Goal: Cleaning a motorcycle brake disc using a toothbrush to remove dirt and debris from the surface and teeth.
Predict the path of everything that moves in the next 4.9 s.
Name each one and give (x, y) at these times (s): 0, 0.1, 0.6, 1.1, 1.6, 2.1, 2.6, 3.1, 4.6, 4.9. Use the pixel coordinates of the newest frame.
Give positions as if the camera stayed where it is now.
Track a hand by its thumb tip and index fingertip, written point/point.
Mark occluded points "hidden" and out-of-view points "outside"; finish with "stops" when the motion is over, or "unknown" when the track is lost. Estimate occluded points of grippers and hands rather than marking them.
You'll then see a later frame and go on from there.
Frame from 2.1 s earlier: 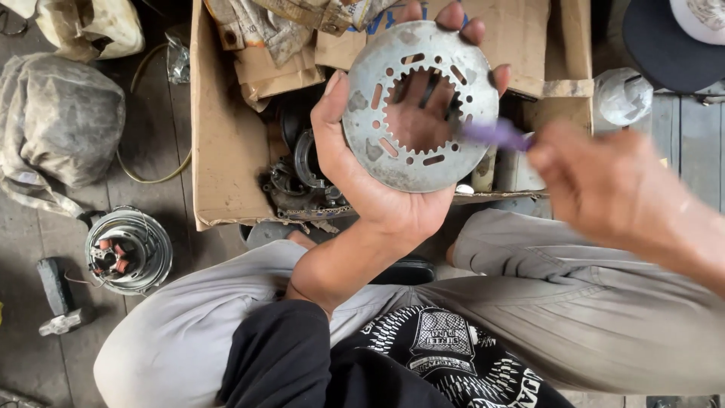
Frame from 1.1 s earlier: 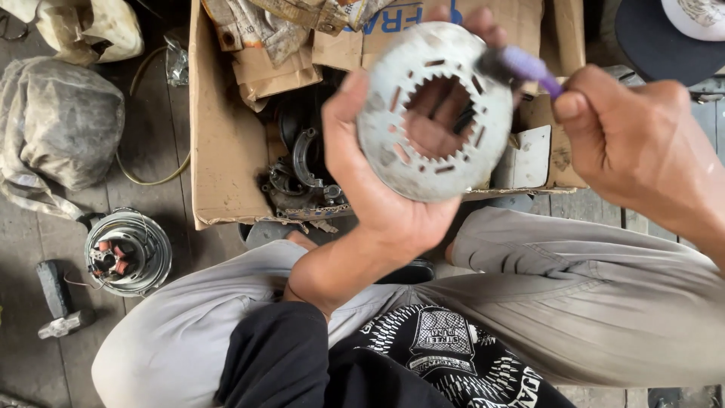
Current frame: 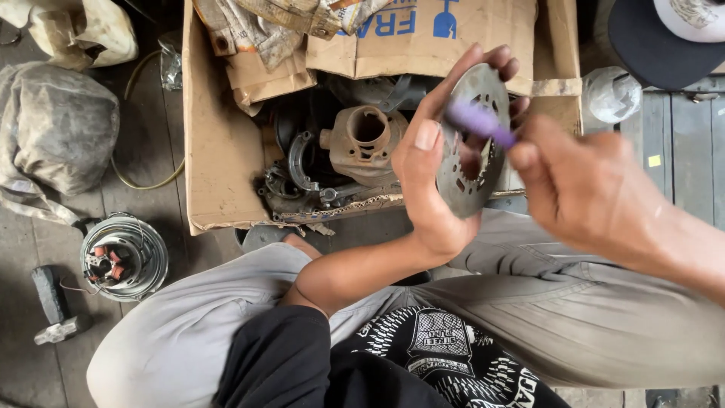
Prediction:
toothed metal disc: (473, 141) (476, 145) (476, 142) (484, 141) (495, 138) (487, 134) (402, 126) (383, 132) (447, 141) (387, 122)
purple toothbrush: (489, 128) (485, 140) (473, 153) (503, 128) (517, 115) (512, 147) (467, 189) (471, 144) (528, 77) (500, 140)
left hand: (436, 129)/(478, 49) (432, 137)/(479, 57) (406, 122)/(485, 52) (420, 96)/(513, 53) (414, 85)/(533, 55) (408, 88)/(528, 45) (345, 149)/(370, 36) (316, 163)/(328, 46) (370, 138)/(444, 36) (289, 140)/(348, 13)
right hand: (520, 141)/(527, 151) (519, 151)/(533, 170) (505, 165)/(523, 179) (544, 136)/(546, 146) (555, 111)/(567, 127) (544, 133)/(563, 149) (497, 195)/(513, 199) (502, 158)/(514, 174) (555, 93)/(569, 117) (545, 142)/(548, 156)

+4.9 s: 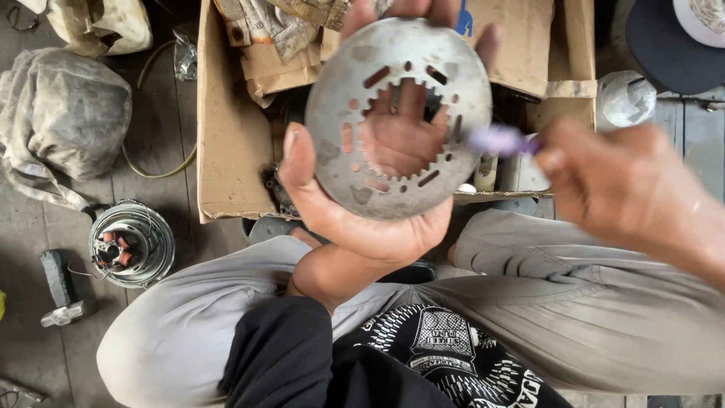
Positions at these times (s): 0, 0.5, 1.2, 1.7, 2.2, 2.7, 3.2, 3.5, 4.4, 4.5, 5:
toothed metal disc: (399, 119) (409, 110) (407, 104) (410, 116) (402, 117) (494, 153) (496, 143) (494, 138) (456, 118) (432, 114) (442, 141)
purple toothbrush: (510, 142) (534, 112) (541, 86) (483, 174) (491, 179) (543, 86) (499, 154) (489, 172) (468, 158) (453, 186) (464, 194)
left hand: (300, 134)/(362, 8) (313, 100)/(383, 22) (316, 91)/(384, 47) (330, 128)/(384, 12) (316, 119)/(377, 14) (443, 144)/(507, 55) (456, 110)/(529, 51) (453, 102)/(533, 49) (412, 114)/(439, 37) (380, 131)/(397, 43) (413, 169)/(413, 90)
right hand: (556, 145)/(558, 158) (565, 124)/(572, 145) (571, 104)/(583, 134) (525, 177)/(526, 178) (530, 182)/(538, 193) (574, 104)/(590, 130) (546, 146)/(558, 159) (543, 168)/(558, 174) (496, 190)/(509, 219) (486, 208)/(493, 224) (497, 209)/(504, 217)

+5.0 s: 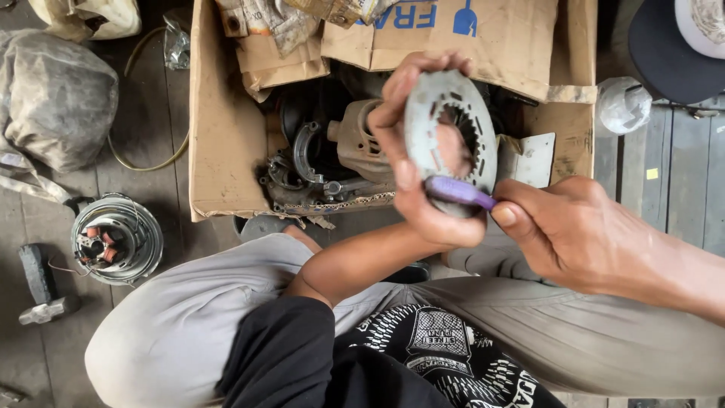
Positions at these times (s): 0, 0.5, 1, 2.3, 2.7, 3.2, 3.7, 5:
toothed metal disc: (451, 139) (441, 138) (418, 130) (417, 124) (417, 123) (425, 113) (467, 106) (419, 112)
purple toothbrush: (467, 194) (466, 212) (471, 201) (491, 199) (512, 136) (487, 190) (534, 96) (516, 93)
left hand: (419, 167)/(423, 86) (394, 158)/(403, 66) (356, 153)/(381, 45) (328, 114)/(393, 18) (325, 117)/(404, 18) (340, 78)/(423, 7) (394, 62)/(479, 8) (332, 64)/outside
right hand: (500, 209)/(506, 218) (510, 220)/(520, 219) (506, 208)/(513, 212) (526, 206)/(542, 212) (550, 150)/(570, 174) (523, 191)/(542, 201) (562, 130)/(554, 162) (571, 112)/(583, 117)

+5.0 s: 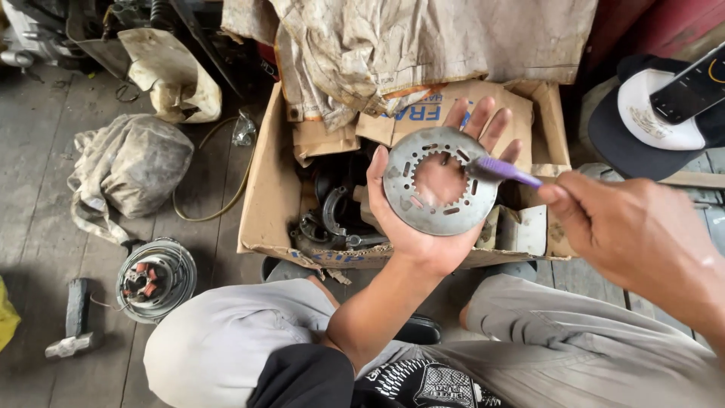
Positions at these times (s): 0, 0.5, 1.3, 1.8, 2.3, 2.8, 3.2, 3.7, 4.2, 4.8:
toothed metal disc: (439, 181) (456, 185) (475, 203) (481, 200) (485, 204) (472, 205) (481, 198) (465, 201) stops
purple toothbrush: (512, 173) (520, 194) (548, 221) (535, 244) (531, 260) (547, 228) (543, 226) (506, 274) (548, 205) (512, 291)
left hand: (380, 146)/(462, 104) (402, 150)/(478, 105) (425, 170)/(498, 120) (436, 163)/(502, 116) (445, 165)/(509, 122) (428, 168)/(490, 123) (440, 160)/(499, 111) (424, 165)/(483, 117) (417, 171)/(490, 112) (406, 174)/(484, 112)
right hand: (554, 189)/(565, 194) (562, 213)/(581, 226) (596, 242)/(614, 277) (574, 264)/(581, 292) (571, 275)/(601, 308) (589, 244)/(609, 261) (584, 248)/(602, 269) (550, 294)/(571, 311) (583, 230)/(605, 258) (553, 301)/(573, 313)

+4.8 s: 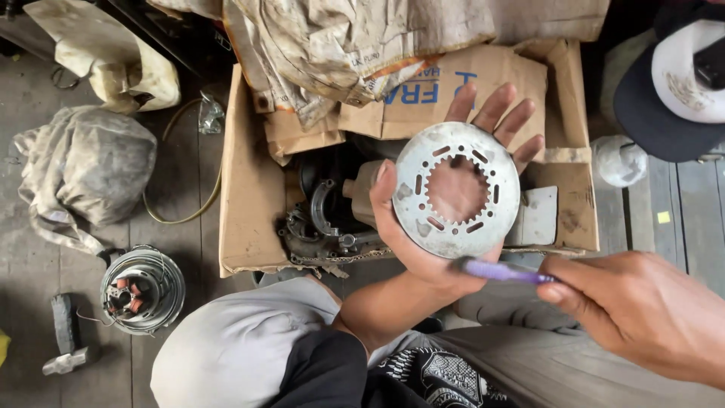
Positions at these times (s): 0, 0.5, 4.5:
purple toothbrush: (510, 273) (531, 209) hidden
right hand: (551, 281)/(572, 292) (571, 233)/(578, 246) unknown

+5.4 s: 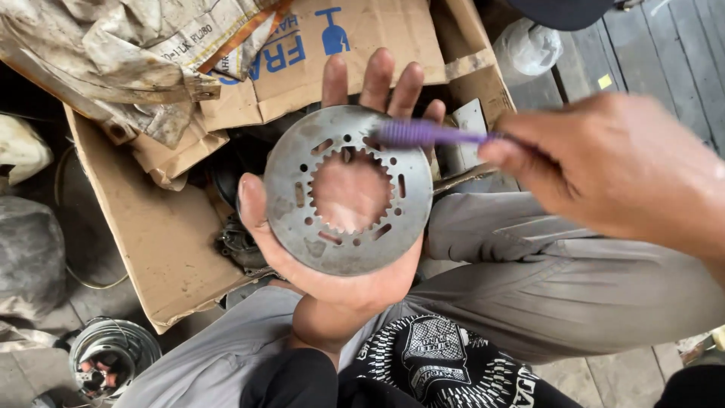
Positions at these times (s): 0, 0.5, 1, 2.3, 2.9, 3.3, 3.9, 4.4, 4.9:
toothed metal disc: (348, 190) (311, 189) (333, 184) (318, 181) (318, 178) (321, 189) (351, 212) (400, 173) (419, 153)
purple toothbrush: (444, 136) (420, 224) (454, 132) (454, 179) (461, 184) (443, 121) (446, 92) (445, 96) (445, 110)
left hand: (252, 182)/(343, 60) (234, 174)/(326, 55) (246, 179)/(335, 58) (201, 192)/(308, 26) (201, 204)/(303, 34) (222, 222)/(298, 38) (301, 242)/(341, 58) (350, 161)/(386, 99) (363, 128)/(415, 68)
right hand: (491, 152)/(533, 167) (477, 222)/(521, 228) (494, 220)/(535, 234) (491, 193)/(528, 202) (493, 195)/(539, 213) (478, 147)/(504, 165) (473, 117)/(498, 135) (471, 114)/(503, 137) (475, 130)/(476, 110)

